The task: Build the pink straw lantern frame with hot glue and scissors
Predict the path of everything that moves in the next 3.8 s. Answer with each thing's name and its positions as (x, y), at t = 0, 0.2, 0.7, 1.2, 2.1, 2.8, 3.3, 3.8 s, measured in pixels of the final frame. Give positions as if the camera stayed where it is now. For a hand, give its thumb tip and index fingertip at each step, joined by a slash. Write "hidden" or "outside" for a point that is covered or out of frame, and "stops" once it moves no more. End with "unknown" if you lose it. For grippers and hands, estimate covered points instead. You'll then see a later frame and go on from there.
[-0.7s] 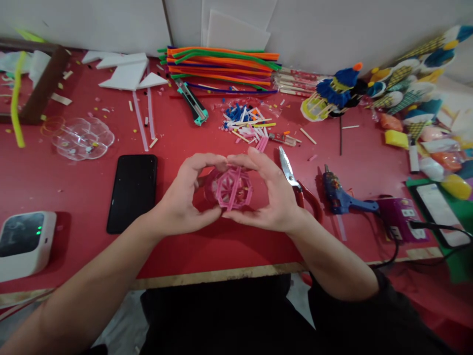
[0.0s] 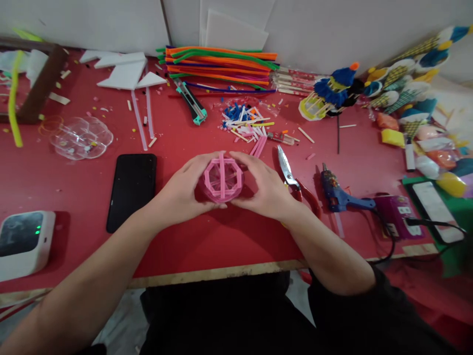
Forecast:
pink straw lantern frame: (222, 179) (221, 183) (230, 188) (229, 189) (229, 188) (231, 186) (232, 189) (231, 195)
left hand: (229, 210)/(228, 157) (233, 221)/(233, 153) (228, 205)/(235, 169) (226, 205)/(231, 168) (228, 205)/(233, 170) (229, 201)/(236, 167) (228, 203)/(237, 169) (227, 218)/(226, 141)
right hand: (226, 199)/(223, 156) (229, 197)/(231, 155) (221, 222)/(229, 161) (223, 213)/(223, 166) (223, 221)/(225, 163) (233, 198)/(228, 157) (230, 196)/(226, 163) (240, 186)/(243, 190)

